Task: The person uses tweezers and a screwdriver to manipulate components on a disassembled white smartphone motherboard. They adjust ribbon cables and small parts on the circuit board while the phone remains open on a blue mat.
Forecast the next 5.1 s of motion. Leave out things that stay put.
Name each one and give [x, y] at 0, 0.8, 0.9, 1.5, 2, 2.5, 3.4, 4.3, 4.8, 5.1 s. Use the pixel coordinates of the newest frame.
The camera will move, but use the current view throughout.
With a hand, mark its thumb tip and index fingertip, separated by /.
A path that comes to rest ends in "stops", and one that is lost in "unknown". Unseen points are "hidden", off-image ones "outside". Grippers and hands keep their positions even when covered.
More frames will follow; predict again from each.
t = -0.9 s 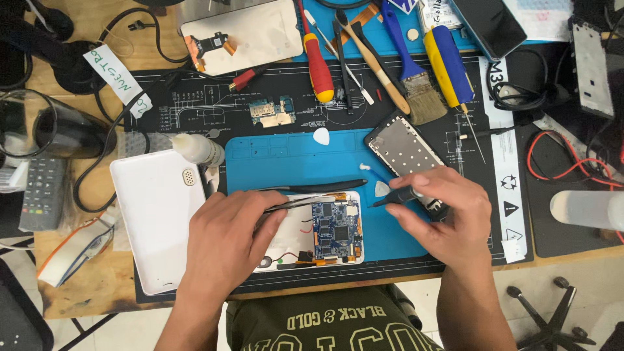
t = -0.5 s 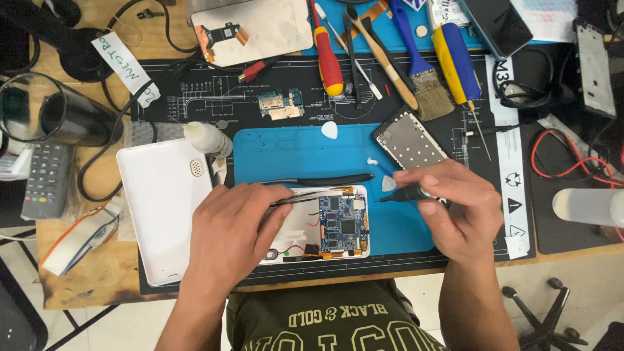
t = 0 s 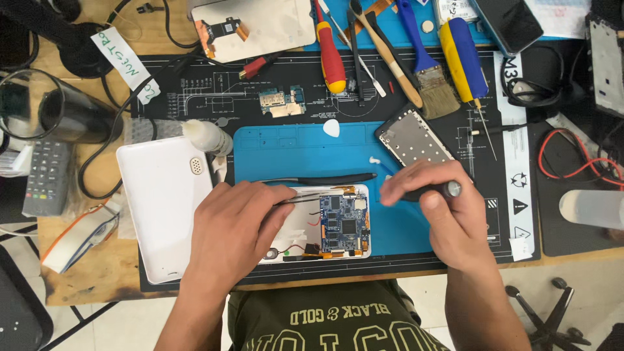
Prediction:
black tweezers: [295, 199] [296, 205] [295, 206] [294, 211] [295, 212] [307, 229] [311, 222] [317, 220] [291, 221] [303, 216]
black precision screwdriver with silver cap: [427, 192] [477, 203] [477, 200] [478, 205] [476, 208] [404, 222] [393, 213] [393, 219] [393, 229] [391, 227]
left hand: [290, 207]/[289, 202] [298, 213]/[295, 205] [298, 214]/[294, 205] [299, 219]/[298, 211] [299, 219]/[296, 212] [326, 257]/[316, 217] [325, 277]/[314, 201] [327, 278]/[317, 206] [296, 229]/[292, 218] [298, 227]/[308, 204]
right hand: [430, 201]/[408, 192] [519, 196]/[470, 191] [480, 271]/[483, 168] [456, 256]/[481, 176] [449, 240]/[462, 187] [378, 228]/[374, 207] [369, 226]/[374, 205] [390, 231]/[379, 212] [369, 269]/[370, 197] [371, 268]/[369, 195]

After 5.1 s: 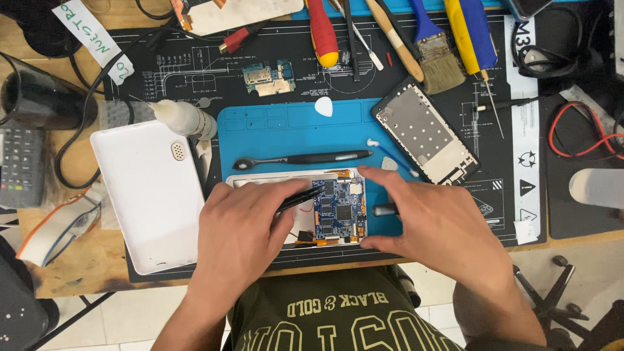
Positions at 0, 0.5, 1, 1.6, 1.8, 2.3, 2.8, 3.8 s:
black tweezers: [295, 199] [307, 188] [308, 186] [311, 185] [311, 185] [311, 185] [290, 209] hidden
black precision screwdriver with silver cap: [390, 209] [391, 211] [392, 209] [391, 207] [392, 207] [390, 205] [401, 220] [458, 203]
thin blue pry tool: [394, 159] [394, 159] [394, 159] [394, 159] [394, 159] [394, 159] [394, 159] [393, 194]
left hand: [291, 210]/[301, 186] [301, 200]/[306, 184] [309, 197]/[313, 183] [305, 198]/[309, 188] [302, 197]/[309, 186] [307, 198]/[308, 187] [300, 220]/[283, 208] [310, 265]/[308, 175]
right hand: [369, 251]/[366, 175] [371, 251]/[368, 182] [371, 230]/[365, 185] [369, 224]/[370, 189] [369, 223]/[367, 187] [369, 219]/[365, 186] [365, 255]/[369, 205] [423, 190]/[442, 205]

